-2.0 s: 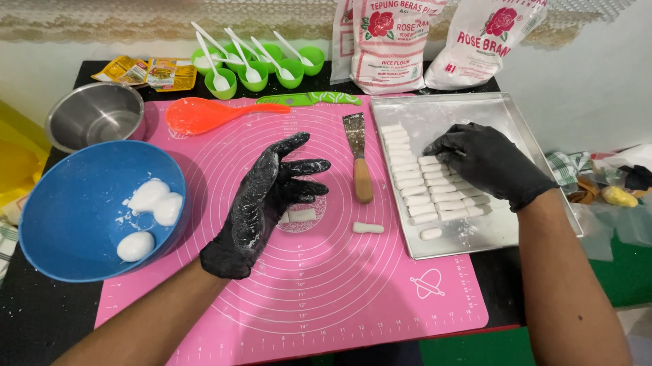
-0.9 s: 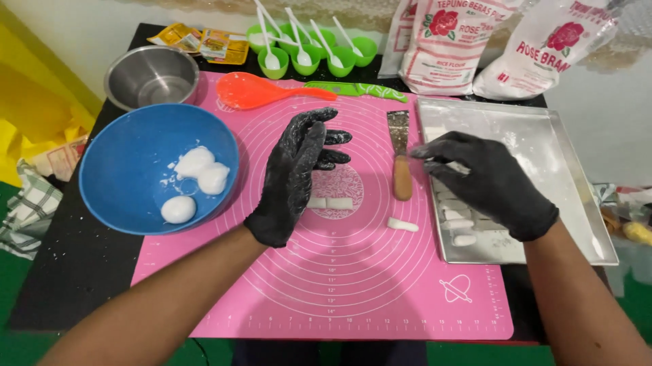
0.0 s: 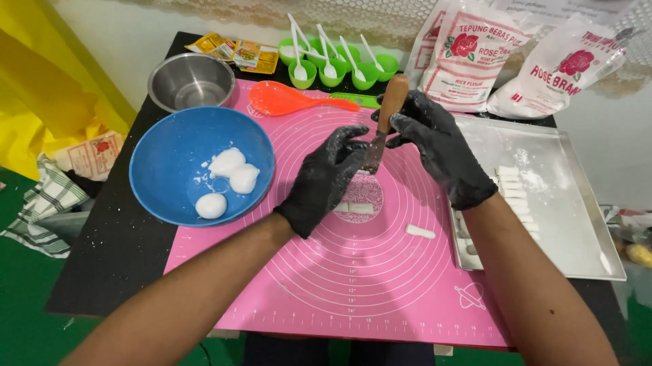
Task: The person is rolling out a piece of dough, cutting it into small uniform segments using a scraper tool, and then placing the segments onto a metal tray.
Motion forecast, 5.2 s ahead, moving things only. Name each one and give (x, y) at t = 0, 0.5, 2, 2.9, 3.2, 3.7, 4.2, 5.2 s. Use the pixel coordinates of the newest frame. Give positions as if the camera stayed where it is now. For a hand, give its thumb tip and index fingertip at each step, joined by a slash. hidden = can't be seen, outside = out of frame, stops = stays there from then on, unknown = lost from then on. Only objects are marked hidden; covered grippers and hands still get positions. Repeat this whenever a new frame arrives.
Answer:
metal scraper with wooden handle: (384, 126) (385, 124) (372, 140) (367, 146) (366, 147) (364, 152) (362, 159) (360, 196)
small white dough segment: (361, 208) (361, 208) (361, 208) (361, 208) (361, 208) (358, 213) (359, 221) (375, 253)
left hand: (367, 151)/(367, 124) (373, 154)/(368, 148) (370, 167)/(352, 168) (358, 156)/(349, 144) (365, 166)/(352, 140) (362, 170)/(348, 147) (367, 172)/(353, 138) (345, 163)/(335, 134)
right hand: (394, 119)/(395, 97) (364, 148)/(382, 139) (361, 160)/(372, 158) (361, 166)/(370, 165) (361, 168)/(370, 166) (358, 171)/(368, 171) (358, 182)/(367, 179) (371, 223)/(360, 202)

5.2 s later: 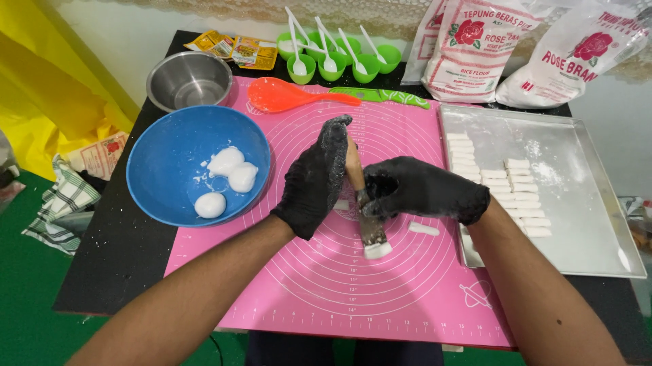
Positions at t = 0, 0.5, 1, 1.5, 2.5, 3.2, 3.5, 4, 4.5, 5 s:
metal scraper with wooden handle: (362, 192) (382, 196) (427, 99) (426, 94) (414, 113) (408, 121) (438, 92) (422, 128) (421, 149) (416, 154)
small white dough segment: (378, 250) (409, 252) (394, 168) (380, 155) (368, 141) stops
left hand: (347, 159)/(336, 129) (356, 169)/(341, 124) (370, 134)/(387, 163) (360, 140)/(381, 146) (351, 125)/(372, 142) (351, 122)/(371, 142) (351, 121)/(373, 140) (352, 119)/(373, 137) (353, 120)/(372, 137) (351, 122)/(374, 142)
right hand: (374, 219)/(362, 198) (389, 220)/(381, 203) (418, 122)/(420, 104) (410, 117)/(421, 103) (402, 128)/(417, 119) (391, 125)/(423, 120) (419, 108)/(434, 97) (414, 127)/(416, 119) (418, 145)/(421, 136) (413, 153)/(415, 139)

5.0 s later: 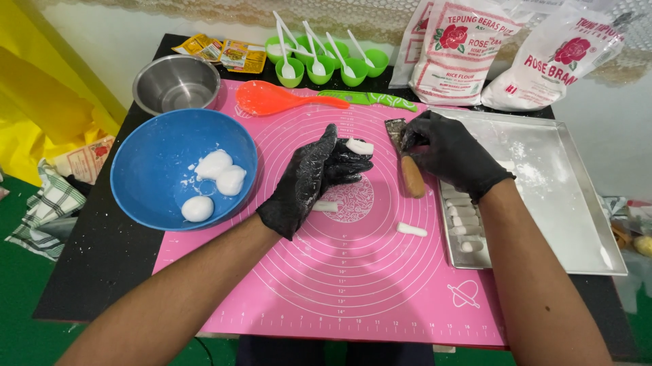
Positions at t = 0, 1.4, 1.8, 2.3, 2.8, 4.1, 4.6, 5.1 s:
small white dough segment: (360, 147) (372, 137) (373, 137) (373, 138) (379, 141) (376, 138) (377, 139) (387, 131)
left hand: (340, 127)/(364, 147) (350, 163)/(370, 132) (348, 199)/(371, 134) (355, 156)/(376, 133) (348, 194)/(376, 136) (333, 126)/(379, 135) (337, 124)/(384, 132) (333, 128)/(362, 121)
right hand: (403, 157)/(405, 143) (367, 147)/(371, 125) (368, 145)/(371, 121) (366, 153)/(371, 122) (362, 155)/(373, 125) (361, 154)/(370, 126) (363, 148)/(373, 124) (374, 141)/(383, 119)

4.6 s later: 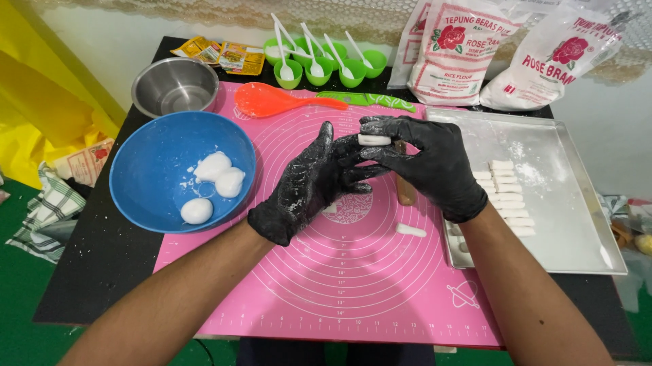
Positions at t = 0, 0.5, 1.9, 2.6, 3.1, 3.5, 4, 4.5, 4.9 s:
small white dough segment: (374, 140) (384, 133) (475, 165) stops
left hand: (334, 126)/(381, 133) (330, 129)/(360, 123) (334, 135)/(362, 127) (338, 134)/(366, 128) stops
right hand: (361, 149)/(370, 125) (371, 142)/(380, 120) (476, 176)/(469, 162) (479, 179)/(471, 168) (476, 176)/(476, 160) (476, 174)/(477, 153) (476, 175)/(477, 156) (483, 174)/(478, 158) (483, 176)/(478, 157)

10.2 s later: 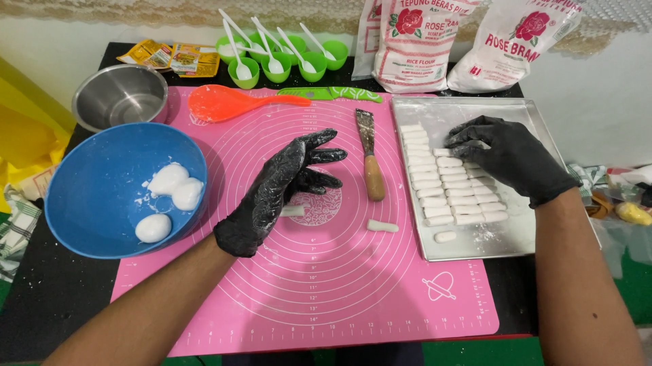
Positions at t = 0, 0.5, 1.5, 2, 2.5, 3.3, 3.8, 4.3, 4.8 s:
left hand: (302, 140)/(335, 131) (302, 143)/(334, 131) (303, 142)/(336, 132) (304, 146)/(336, 132) (306, 145)/(338, 134) (310, 162)/(335, 139) (308, 148)/(339, 139) (314, 174)/(336, 140) (312, 162)/(338, 140)
right hand: (459, 155)/(450, 147) (461, 155)/(450, 141) (451, 156)/(449, 141) (447, 149)/(444, 140) (446, 159)/(432, 148) (446, 152)/(437, 146) (449, 142)/(438, 133) (453, 141)/(443, 131) (445, 156)/(445, 136)

